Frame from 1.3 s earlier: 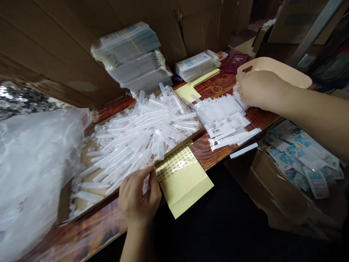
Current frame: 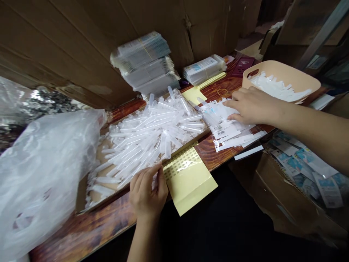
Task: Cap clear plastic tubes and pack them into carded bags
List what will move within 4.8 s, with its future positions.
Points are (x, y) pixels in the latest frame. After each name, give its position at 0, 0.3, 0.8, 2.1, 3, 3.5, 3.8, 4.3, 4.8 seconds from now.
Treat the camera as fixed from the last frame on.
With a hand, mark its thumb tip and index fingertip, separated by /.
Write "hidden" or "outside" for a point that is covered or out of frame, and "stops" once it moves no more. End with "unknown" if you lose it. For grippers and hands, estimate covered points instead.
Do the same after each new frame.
yellow sticker sheet: (189, 180) (189, 180) (189, 180) (187, 183) (187, 182) (177, 175) (176, 171) stops
left hand: (161, 169)/(163, 166) (161, 169)/(162, 166) (161, 169)/(162, 165) (154, 173)/(157, 168) (154, 167)/(155, 168) (153, 163)/(154, 166) (153, 165)/(154, 167) (153, 166)/(152, 169) (222, 150)/(224, 152)
right hand: (227, 117)/(225, 106) (215, 129)/(208, 122) (216, 113)/(213, 113) (197, 173)/(191, 173) (208, 186)/(190, 190) (192, 175)/(181, 176) (192, 182)/(187, 167) (219, 149)/(216, 143) (219, 116)/(214, 119)

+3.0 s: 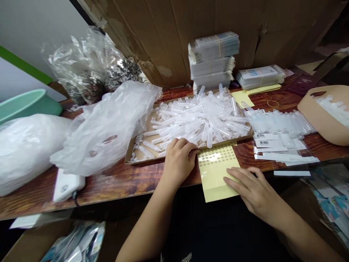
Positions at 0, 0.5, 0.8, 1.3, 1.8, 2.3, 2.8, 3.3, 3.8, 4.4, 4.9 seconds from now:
yellow sticker sheet: (219, 173) (214, 163) stops
small bunch of clear tubes: hidden hidden hidden hidden hidden hidden hidden (235, 115) (282, 126) (297, 160) (281, 158)
clear bag with printed card: hidden hidden hidden hidden hidden hidden hidden hidden (260, 141) (266, 147) (273, 145)
left hand: (194, 149)/(195, 149) (196, 144)/(196, 148) (195, 146)/(195, 148) (198, 147)/(198, 149) (262, 158)/(262, 160) (263, 157)/(260, 156) (264, 156)/(260, 155) (267, 158)/(261, 157) (265, 157)/(262, 152) (262, 156)/(261, 148) (260, 161)/(260, 151)
right hand: (242, 184)/(224, 181) (230, 169)/(218, 165) (230, 174)/(228, 159) (261, 155)/(258, 149) (266, 124)/(258, 125) (243, 121)/(239, 118) (241, 125)/(235, 120) (239, 122)/(230, 118) (274, 128)/(272, 122) (290, 158)/(292, 155) (290, 159)/(280, 150)

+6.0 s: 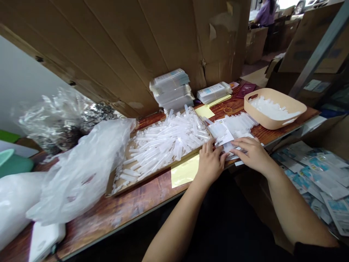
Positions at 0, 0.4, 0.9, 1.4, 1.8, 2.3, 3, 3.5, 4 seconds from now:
clear bag with printed card: (224, 139) (226, 134) (226, 135) (225, 138) (228, 145) (227, 159) (208, 171) (213, 176) (212, 175)
left hand: (227, 152)/(223, 148) (225, 146)/(226, 144) (222, 144)/(226, 147) (219, 146)/(224, 148) (222, 153)/(227, 154) (219, 162)/(225, 162) (201, 184)/(202, 166) (208, 189)/(216, 182) (210, 187)/(213, 187)
right hand: (231, 148)/(229, 144) (233, 142)/(235, 143) (243, 139)/(245, 135) (241, 134)/(238, 131) (233, 160)/(226, 145) (234, 166)/(226, 154) (219, 180)/(214, 178) (224, 184)/(219, 183) (220, 182)/(219, 187)

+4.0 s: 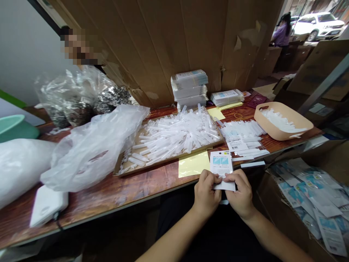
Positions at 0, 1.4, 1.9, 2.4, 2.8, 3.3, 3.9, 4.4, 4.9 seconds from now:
clear bag with printed card: (222, 170) (231, 169) (224, 145) (240, 116) (239, 115) (242, 114) stops
small bunch of clear tubes: hidden hidden hidden hidden hidden hidden (205, 127) (254, 147) (237, 151)
left hand: (216, 182)/(220, 183) (227, 191)/(236, 180) (214, 169)/(226, 165) (227, 158)/(234, 155) (241, 160)/(240, 157) (237, 158)/(235, 160) (237, 158)/(233, 156) (237, 156)/(233, 152) (235, 157)/(233, 151)
right hand: (227, 179)/(226, 182) (246, 186)/(240, 180) (238, 164)/(237, 167) (243, 109)/(243, 108) (232, 116)/(233, 116) (225, 120)/(223, 118) (209, 130)/(205, 130) (250, 148)/(246, 143) (240, 155)/(237, 145)

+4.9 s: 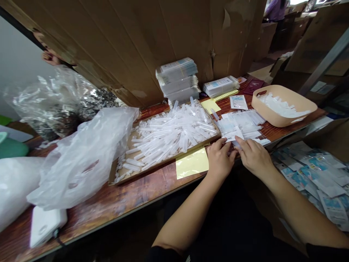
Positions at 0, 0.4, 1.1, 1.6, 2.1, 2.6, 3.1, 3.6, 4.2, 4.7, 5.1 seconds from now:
small bunch of clear tubes: (236, 144) (240, 145) (244, 152) hidden hidden hidden hidden hidden hidden hidden hidden
clear bag with printed card: (232, 135) (235, 136) (239, 137) (238, 150) (234, 152) (234, 152) (236, 153) (240, 148) (232, 95) (232, 100) (232, 100)
left hand: (234, 151)/(232, 144) (233, 149)/(234, 142) (248, 162)/(243, 147) (236, 162)/(238, 162) (227, 166)/(227, 153) (225, 164)/(229, 148) (227, 164)/(232, 154) (226, 144)/(218, 138) (243, 157)/(244, 154) (242, 155)/(240, 156) (241, 154)/(236, 151)
right hand: (239, 148)/(235, 138) (244, 152)/(242, 135) (251, 148)/(245, 136) (245, 162)/(244, 155) (240, 166)/(239, 161) (245, 161)/(233, 153) (247, 160)/(236, 156) (240, 144)/(235, 142) (236, 92)/(236, 92) (217, 124)/(215, 122) (222, 121)/(217, 119)

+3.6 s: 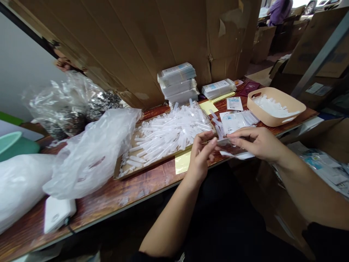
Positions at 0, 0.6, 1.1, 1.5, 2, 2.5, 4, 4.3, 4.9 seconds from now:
clear bag with printed card: (229, 144) (226, 96) (227, 101) stops
small bunch of clear tubes: hidden hidden hidden hidden (207, 124) (210, 120) (236, 150) (237, 152) (241, 141)
left hand: (216, 140)/(211, 136) (235, 153)/(237, 151) (236, 152)/(234, 153) (234, 151)/(230, 148) (233, 152)/(229, 151) (231, 151)/(230, 152) (228, 156)/(226, 149) (228, 156)/(229, 152) (231, 139)/(225, 136)
right hand: (229, 140)/(226, 139) (230, 94)/(230, 93) (213, 124)/(211, 122) (218, 121)/(213, 119) (208, 126)/(206, 125) (212, 122)/(214, 121) (237, 156)/(238, 144) (237, 154)/(236, 143) (247, 136)/(247, 131)

